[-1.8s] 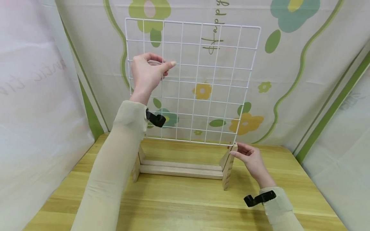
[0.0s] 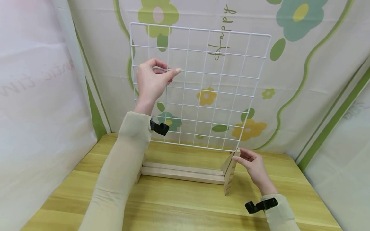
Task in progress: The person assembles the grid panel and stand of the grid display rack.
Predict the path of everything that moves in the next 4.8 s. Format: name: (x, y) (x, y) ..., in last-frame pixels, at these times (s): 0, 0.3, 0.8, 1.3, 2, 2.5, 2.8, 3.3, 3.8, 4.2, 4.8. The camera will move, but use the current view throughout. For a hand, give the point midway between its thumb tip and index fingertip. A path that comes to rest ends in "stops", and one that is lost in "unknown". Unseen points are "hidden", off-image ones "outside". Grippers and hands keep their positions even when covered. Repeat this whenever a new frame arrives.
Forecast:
white wire grid panel: (194, 90) (193, 92) (192, 99) (194, 108) (190, 116) (187, 120) (188, 122) (188, 123) (188, 123) (188, 125) (188, 129)
left hand: (174, 68) (172, 70) (170, 78) (173, 90) (170, 99) (167, 104) (167, 106) (142, 104) (131, 114) (132, 117) (134, 120)

